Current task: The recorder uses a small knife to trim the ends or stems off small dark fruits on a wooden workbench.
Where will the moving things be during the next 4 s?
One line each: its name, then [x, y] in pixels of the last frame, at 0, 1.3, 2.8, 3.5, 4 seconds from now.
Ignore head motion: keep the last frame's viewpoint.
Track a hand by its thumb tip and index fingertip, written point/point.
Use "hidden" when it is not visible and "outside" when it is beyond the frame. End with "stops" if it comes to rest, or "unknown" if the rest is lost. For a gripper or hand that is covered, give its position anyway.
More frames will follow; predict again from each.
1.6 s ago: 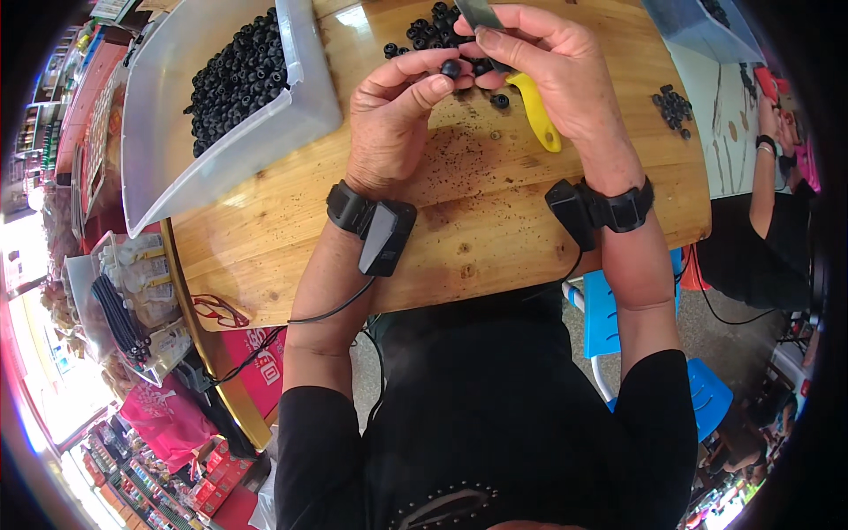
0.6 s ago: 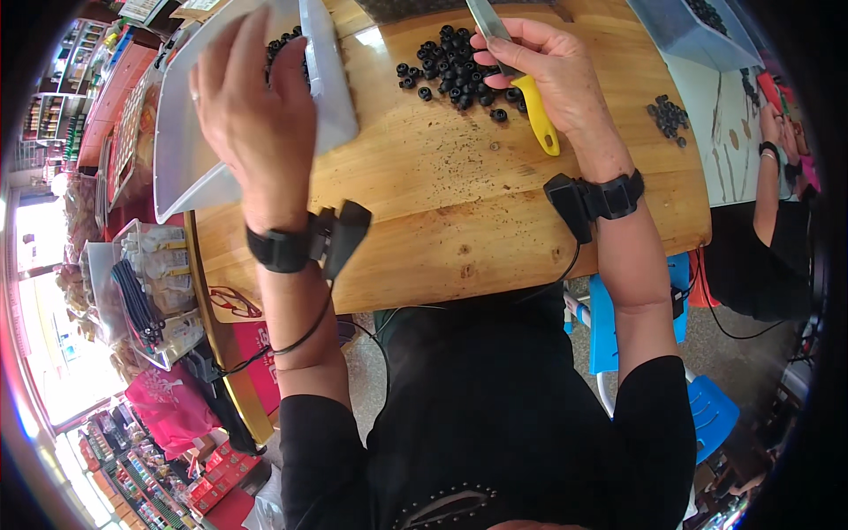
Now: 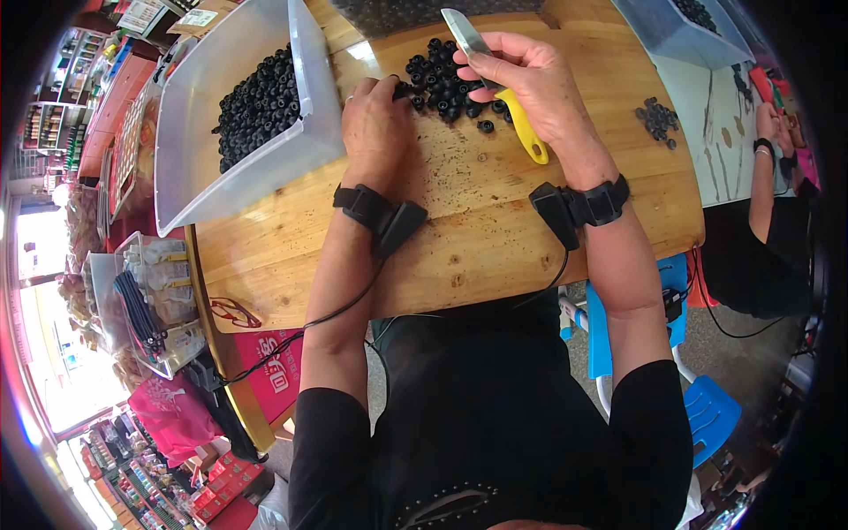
yellow-handled knife: [498, 85] [478, 88] [481, 96] [480, 97] [467, 101]
small dark round fruit: [401, 90] [438, 101] stops
left hand: [403, 103]/[398, 86] [439, 114]/[433, 86] [448, 118]/[446, 92] [443, 118]/[443, 88] [441, 117]/[438, 93]
right hand: [473, 57]/[461, 41] [453, 93]/[439, 71] [459, 88]/[443, 73] [456, 82]/[442, 75] [452, 99]/[434, 80]

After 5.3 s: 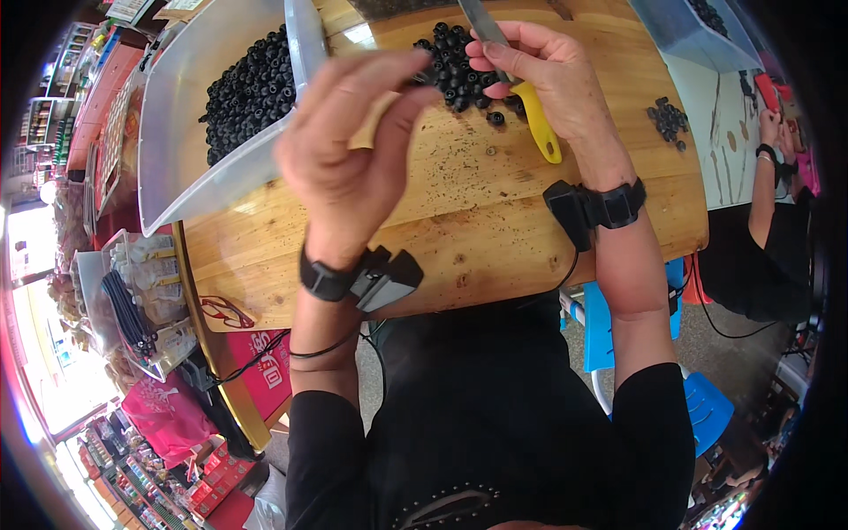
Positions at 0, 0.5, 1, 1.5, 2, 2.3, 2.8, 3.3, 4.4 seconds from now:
yellow-handled knife: [514, 76] [515, 75] [512, 83] [492, 93] [482, 81] [481, 82] [474, 86] [482, 82] [492, 90]
small dark round fruit: hidden hidden hidden [431, 81] [433, 78] [442, 83] [440, 85] [449, 84] [459, 94]
left hand: [416, 88]/[413, 57] [371, 76]/[376, 52] [434, 99]/[425, 87] [424, 90]/[430, 71] [426, 93]/[429, 66] [434, 93]/[436, 69] [427, 89]/[441, 76] [446, 98]/[452, 71] [461, 110]/[465, 79]
right hand: [490, 46]/[474, 33] [491, 45]/[476, 30] [484, 48]/[472, 35] [469, 69]/[454, 55] [462, 83]/[445, 61] [459, 82]/[447, 64] [456, 87]/[442, 69] [464, 77]/[453, 61] [474, 78]/[459, 60]

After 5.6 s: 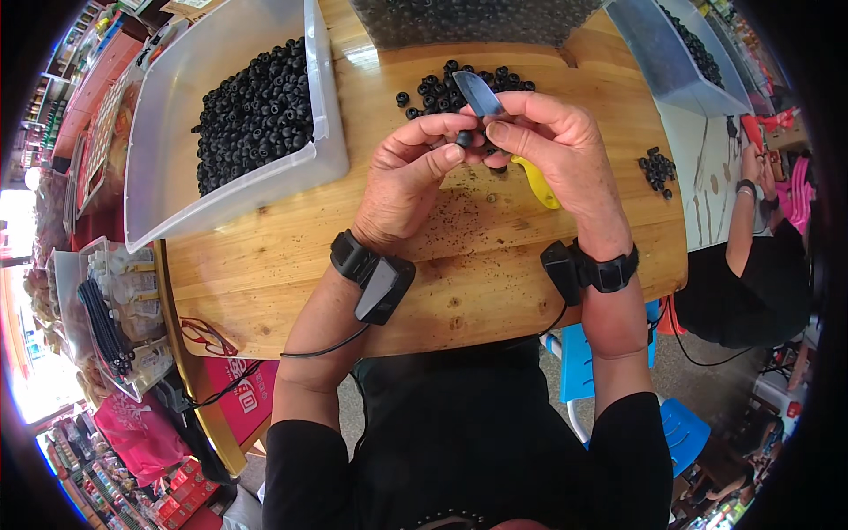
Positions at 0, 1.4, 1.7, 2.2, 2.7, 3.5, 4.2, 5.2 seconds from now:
yellow-handled knife: [509, 139] [534, 123] [535, 121] [531, 126] [497, 141] stops
small dark round fruit: hidden hidden [462, 147] [474, 141] [470, 141] [450, 119] [456, 130] [459, 128]
left hand: [460, 150]/[470, 119] [448, 164]/[460, 148] [464, 163]/[454, 152] [472, 151]/[469, 139] [472, 156]/[470, 134] [450, 129]/[457, 108] [459, 141]/[460, 112] [449, 138]/[462, 116]
right hand: [492, 127]/[477, 107] [522, 83]/[510, 66] [522, 81]/[509, 64] [514, 89]/[501, 72] [481, 128]/[466, 105] [487, 120]/[474, 96] [477, 126]/[464, 103] [481, 124]/[467, 104]

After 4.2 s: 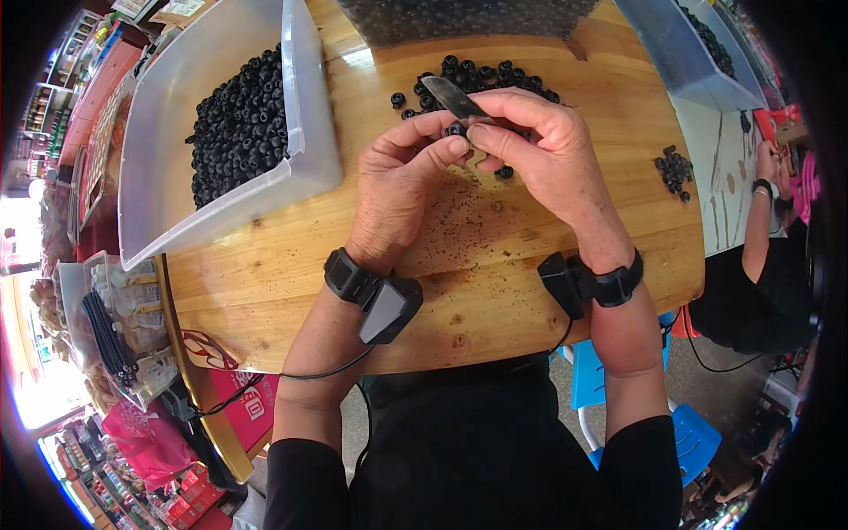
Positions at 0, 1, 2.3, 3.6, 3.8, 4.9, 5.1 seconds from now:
yellow-handled knife: [494, 136] [501, 138] [509, 144] [510, 141] [513, 138] [569, 106] [553, 115]
small dark round fruit: [456, 132] [458, 131] [469, 146] [468, 144] [474, 148] hidden hidden
left hand: [460, 145]/[460, 112] [448, 142]/[462, 117] [463, 158]/[477, 125] [459, 158]/[479, 121] [471, 166]/[481, 124] [232, 108]/[200, 69] [223, 121]/[179, 80]
right hand: [478, 128]/[463, 103] [483, 126]/[466, 103] [489, 130]/[472, 115] [493, 121]/[477, 98] [496, 118]/[480, 94] [566, 62]/[553, 44] [550, 69]/[536, 50]

